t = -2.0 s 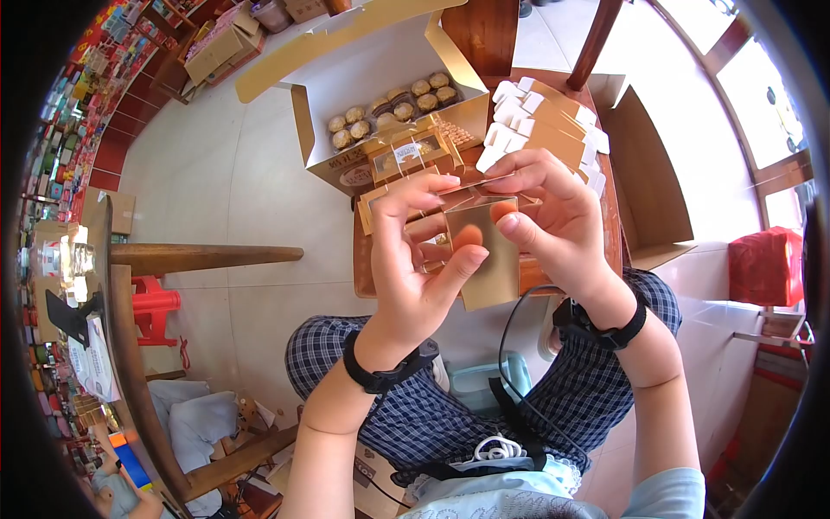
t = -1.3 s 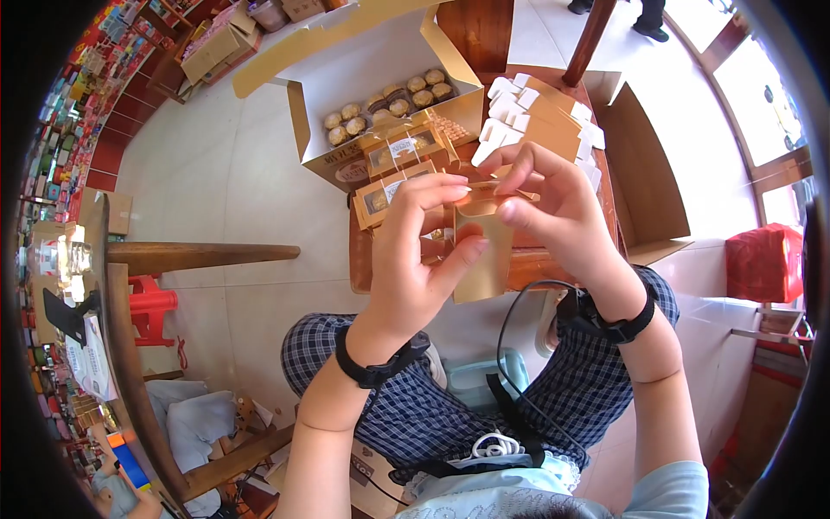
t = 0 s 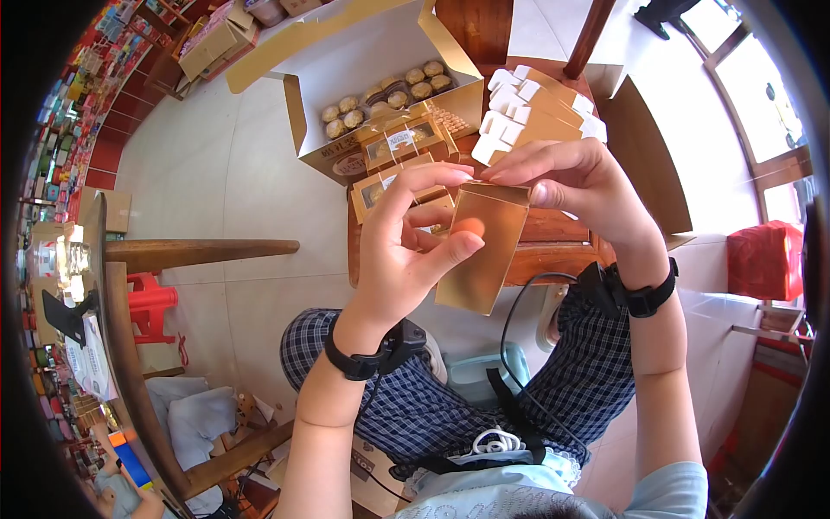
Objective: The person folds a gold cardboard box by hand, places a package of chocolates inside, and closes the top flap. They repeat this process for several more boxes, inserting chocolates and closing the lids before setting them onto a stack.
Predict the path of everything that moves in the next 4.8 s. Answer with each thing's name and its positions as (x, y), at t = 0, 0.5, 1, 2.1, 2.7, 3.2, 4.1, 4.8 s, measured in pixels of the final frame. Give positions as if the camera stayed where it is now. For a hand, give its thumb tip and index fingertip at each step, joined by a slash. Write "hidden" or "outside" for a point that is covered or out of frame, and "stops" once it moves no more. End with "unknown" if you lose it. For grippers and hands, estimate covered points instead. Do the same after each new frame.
small gold window box: (481, 247) (474, 236) (422, 167) (393, 140) stops
small gold window box: hidden hidden (514, 175) (531, 171) (483, 174) (434, 214) (477, 250) (472, 240)
left hand: (483, 239)/(460, 179) (479, 236)/(446, 170) (400, 193)/(369, 129) (364, 162)/(341, 128) (444, 236)/(401, 135) (464, 245)/(501, 183) (514, 284)/(528, 237) (497, 251)/(523, 228)
right hand: (525, 201)/(500, 178) (505, 211)/(487, 169) (481, 203)/(470, 108) (546, 184)/(551, 142) (520, 190)/(527, 197) (468, 272)/(495, 179) (502, 257)/(467, 170) (501, 240)/(467, 154)

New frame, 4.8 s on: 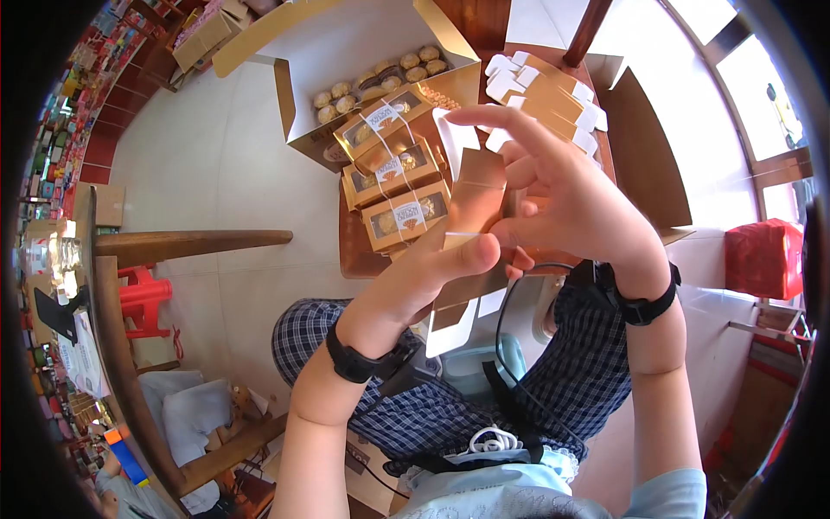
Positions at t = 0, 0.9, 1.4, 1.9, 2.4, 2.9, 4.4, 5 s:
small gold window box: (469, 227) (507, 222) (498, 224) (442, 208) (453, 236) (464, 178) (473, 237) (472, 236)
left hand: (498, 238)/(525, 215) (532, 292)/(519, 253) (524, 292)/(508, 236) (466, 242)/(446, 175) (412, 278)/(476, 239) (477, 213)/(448, 154) (466, 216)/(443, 157) (455, 204)/(439, 165)
right hand: (501, 228)/(465, 134) (512, 273)/(485, 254) (519, 275)/(496, 250) (469, 243)/(457, 179) (500, 298)/(440, 209) (472, 203)/(480, 160) (499, 215)/(475, 159) (494, 202)/(487, 160)

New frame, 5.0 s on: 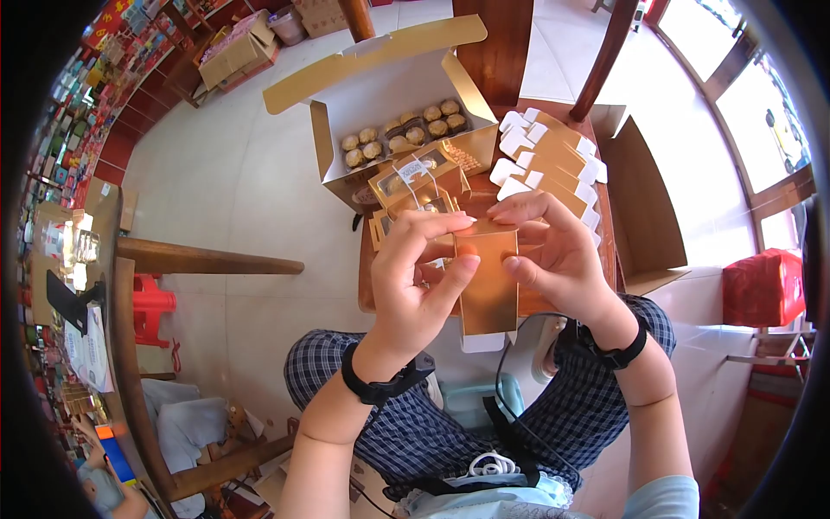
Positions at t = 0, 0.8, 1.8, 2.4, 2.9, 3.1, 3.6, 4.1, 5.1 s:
small gold window box: (488, 279) (497, 289) (493, 295) (482, 294) (486, 291) (496, 264) (409, 240) (255, 229) (316, 220)
left hand: (476, 253)/(465, 221) (507, 287)/(495, 215) (497, 287)/(496, 225) (484, 267)/(479, 232) (485, 269)/(472, 233) (443, 261)/(419, 188) (394, 270)/(458, 229) (205, 235)/(274, 176) (276, 231)/(348, 174)
right hand: (506, 252)/(503, 218) (511, 239)/(507, 232) (515, 245)/(509, 235) (510, 272)/(497, 238) (507, 274)/(491, 224) (533, 268)/(532, 166) (472, 348)/(424, 375) (416, 137)/(407, 132) (457, 150)/(456, 101)

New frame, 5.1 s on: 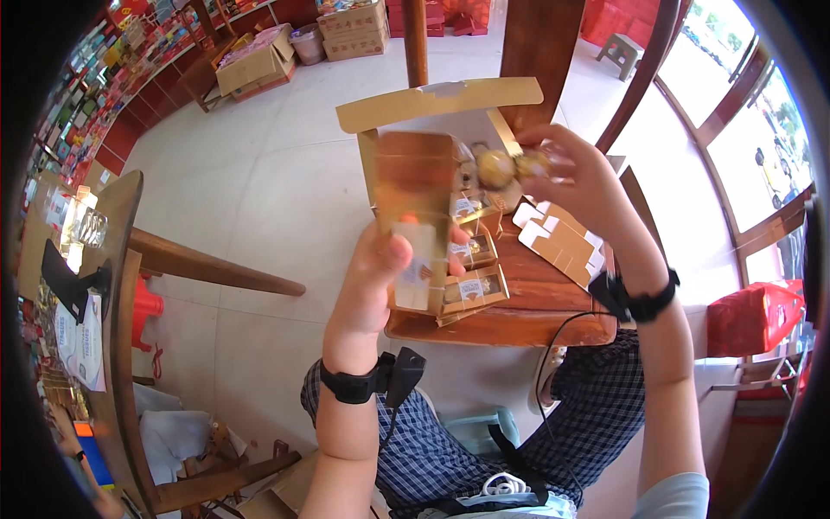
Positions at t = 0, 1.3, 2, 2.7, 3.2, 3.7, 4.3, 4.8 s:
small gold window box: (418, 240) (541, 300) (545, 300) (560, 301) (566, 297) (558, 324) (549, 314) (546, 334)
clear pack of gold-wrapped chocolates: (515, 166) (592, 270) (589, 283) hidden hidden hidden hidden hidden
left hand: (396, 244)/(437, 203) (566, 328)/(545, 274) (570, 332)/(546, 279) (584, 332)/(553, 283) (573, 299)/(545, 285) (574, 305)/(552, 313) (562, 277)/(565, 303) (525, 281)/(553, 339)
right hand: (522, 195)/(521, 153) (600, 284)/(603, 246) (597, 294)/(586, 263) (577, 298)/(572, 273) (581, 255)/(562, 245) (562, 307)/(550, 283) (559, 270)/(549, 253) (595, 322)/(526, 282)

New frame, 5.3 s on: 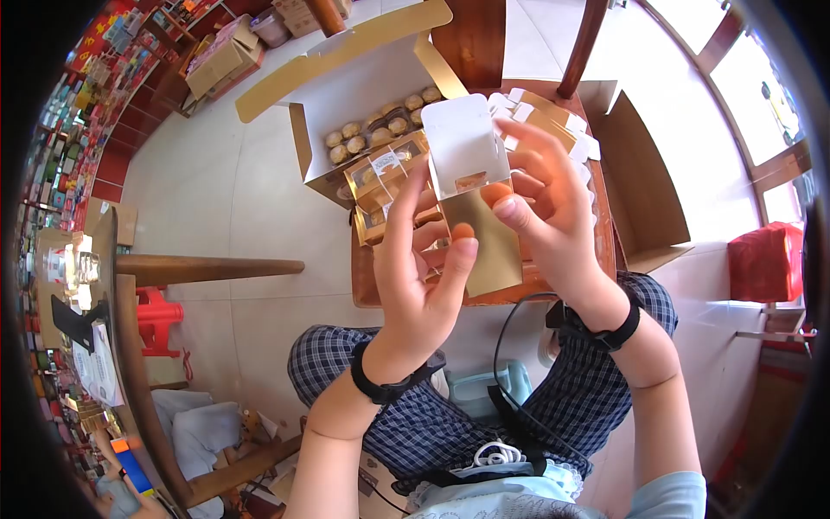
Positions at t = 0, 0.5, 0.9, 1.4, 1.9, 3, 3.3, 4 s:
small gold window box: (480, 234) (468, 249) (472, 252) (495, 253) (498, 261) (466, 264) (429, 240) (405, 245)
left hand: (475, 238)/(422, 160) (467, 237)/(453, 186) (472, 242)/(448, 188) (489, 249)/(471, 195) (493, 255)/(486, 192) (464, 258)/(457, 197) (458, 256)/(422, 172) (404, 272)/(394, 222)
right hand: (491, 195)/(497, 131) (492, 207)/(474, 172) (492, 209)/(491, 186) (494, 206)/(489, 186) (502, 201)/(494, 193) (504, 255)/(489, 199) (498, 231)/(465, 185) (456, 254)/(434, 200)

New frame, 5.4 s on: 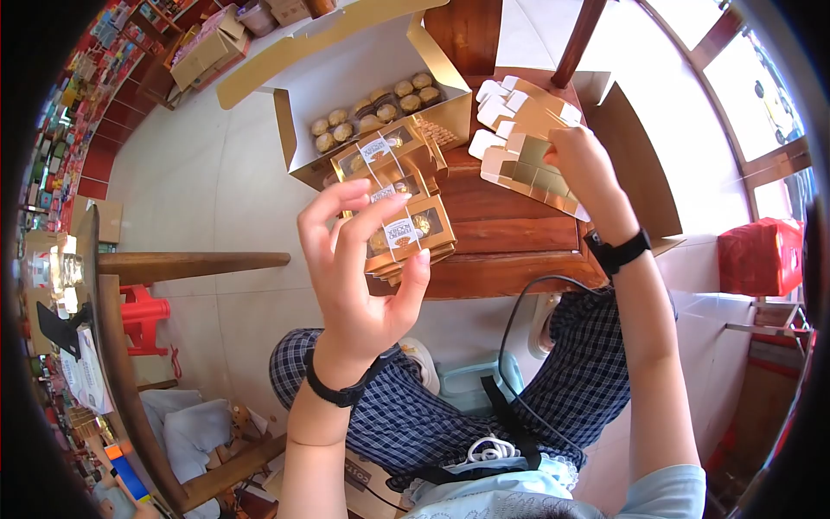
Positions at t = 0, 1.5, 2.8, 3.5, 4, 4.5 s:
small gold window box: (534, 174) (462, 291) (470, 302) (474, 264) (445, 253) (433, 273)
left hand: (424, 253)/(398, 197) (502, 279)/(503, 240) (455, 381)/(499, 292) (452, 271)/(464, 267) (399, 253)/(429, 208) (432, 263)/(395, 176)
right hand: (549, 154)/(558, 150) (474, 275)/(455, 207) (504, 278)/(469, 183) (460, 249)/(466, 216) (458, 255)/(462, 152) (470, 258)/(454, 162)

